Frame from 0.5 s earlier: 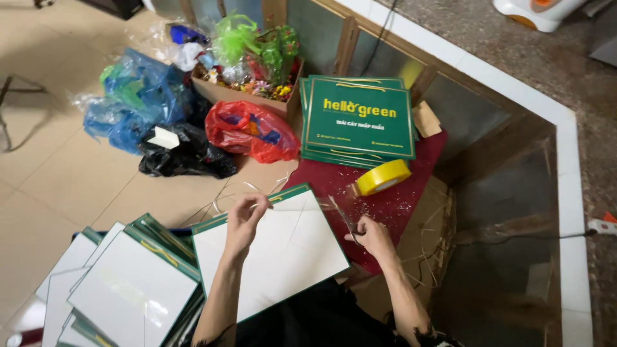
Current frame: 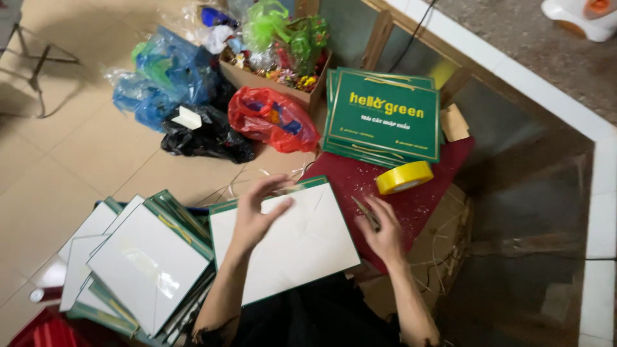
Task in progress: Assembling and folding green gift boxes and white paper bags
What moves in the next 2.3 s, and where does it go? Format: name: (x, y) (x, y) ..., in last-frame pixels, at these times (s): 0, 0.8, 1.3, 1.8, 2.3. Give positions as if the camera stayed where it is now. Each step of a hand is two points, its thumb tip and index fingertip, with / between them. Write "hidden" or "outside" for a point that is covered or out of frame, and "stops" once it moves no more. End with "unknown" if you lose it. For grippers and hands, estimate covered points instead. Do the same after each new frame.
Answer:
white paper bag with green trim: (284, 239) (284, 239) (278, 233) (270, 216) (157, 248)
strip of clear tape: (313, 196) (281, 234) (277, 236) (268, 219) (156, 249)
left hand: (293, 202)/(284, 175) (244, 240)/(237, 243) (240, 244)/(215, 238) (227, 230)/(218, 230) (175, 278)/(176, 288)
right hand: (360, 220)/(366, 200) (323, 224)/(322, 216) (313, 223)/(318, 208) (295, 217)/(296, 200) (316, 210)/(320, 191)

